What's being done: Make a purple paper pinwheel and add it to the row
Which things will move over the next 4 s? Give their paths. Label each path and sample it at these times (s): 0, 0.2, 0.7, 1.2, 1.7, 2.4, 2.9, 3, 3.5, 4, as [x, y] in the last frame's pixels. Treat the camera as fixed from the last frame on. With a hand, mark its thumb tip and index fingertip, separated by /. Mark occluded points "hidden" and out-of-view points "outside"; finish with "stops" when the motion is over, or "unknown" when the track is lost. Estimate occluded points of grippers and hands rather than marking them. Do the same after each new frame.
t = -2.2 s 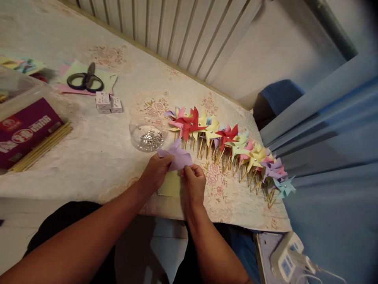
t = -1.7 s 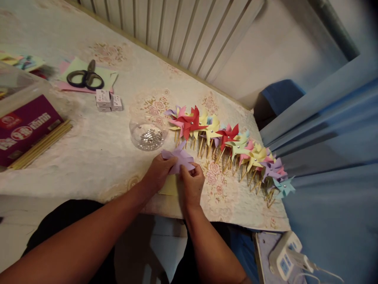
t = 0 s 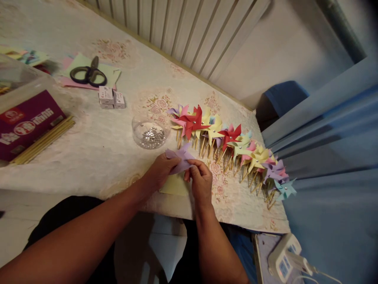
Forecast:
purple paper pinwheel: [181, 158] [182, 158] [183, 160] [183, 160] [182, 160] [182, 159] [171, 156] [164, 153] [119, 134] [114, 129]
left hand: [182, 162]/[179, 164] [183, 162]/[181, 164] [185, 163]/[181, 165] [186, 163]/[180, 165] [186, 163]/[181, 164] [183, 161]/[182, 160] [169, 160]/[168, 156] [162, 156]/[163, 154] [122, 135]/[127, 138] [112, 128]/[121, 129]
right hand: [192, 165]/[187, 162] [190, 163]/[187, 166] [189, 163]/[189, 169] [189, 163]/[188, 169] [188, 162]/[187, 170] [204, 166]/[203, 169] [198, 176]/[197, 180] [192, 176]/[192, 180] [93, 134]/[108, 137] [97, 95]/[114, 103]

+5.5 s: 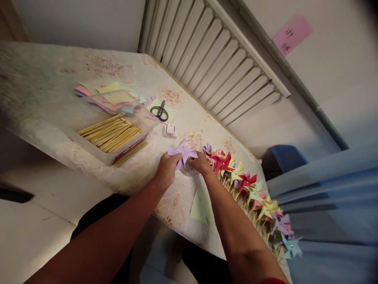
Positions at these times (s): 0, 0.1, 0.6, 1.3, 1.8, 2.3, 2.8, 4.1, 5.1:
purple paper pinwheel: [183, 152] [183, 152] [186, 153] [210, 177] [218, 186] stops
left hand: [184, 155]/[183, 153] [184, 155]/[183, 153] [188, 156]/[185, 155] [212, 179]/[210, 176] [219, 188]/[217, 185] [219, 188]/[217, 186] [220, 189]/[217, 187] stops
right hand: [191, 160]/[188, 160] [192, 159]/[191, 159] [203, 161]/[203, 163] [221, 223]/[218, 223] stops

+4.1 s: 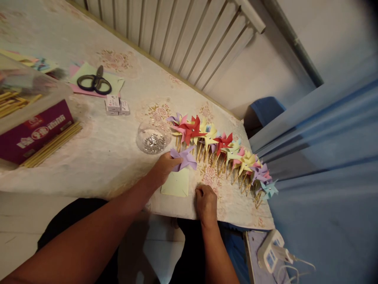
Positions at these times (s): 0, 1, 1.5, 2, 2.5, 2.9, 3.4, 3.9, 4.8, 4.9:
left hand: [184, 160]/[183, 159] [184, 161]/[183, 160] [184, 160]/[183, 160] [186, 162]/[184, 162] [189, 163]/[185, 164] [189, 164]/[185, 165] [188, 164]/[184, 166] [186, 165]/[183, 167] stops
right hand: [200, 190]/[196, 190] [200, 189]/[196, 192] [200, 190]/[196, 191] [193, 168]/[189, 171] [189, 164]/[186, 167] stops

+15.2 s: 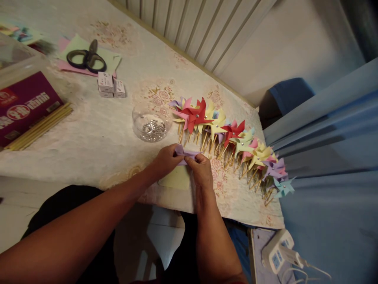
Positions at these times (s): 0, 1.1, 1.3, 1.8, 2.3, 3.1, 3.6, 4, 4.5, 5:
left hand: [183, 157]/[180, 158] [188, 158]/[187, 154] [188, 157]/[186, 153] [187, 156]/[185, 154] [186, 154]/[182, 155] [189, 157]/[186, 157] [188, 157]/[185, 156] [187, 157]/[184, 157] stops
right hand: [185, 157]/[186, 160] [188, 158]/[188, 161] [188, 158]/[187, 160] [194, 157]/[193, 157] [200, 154]/[198, 157] [194, 155]/[193, 158] [192, 156]/[190, 159] stops

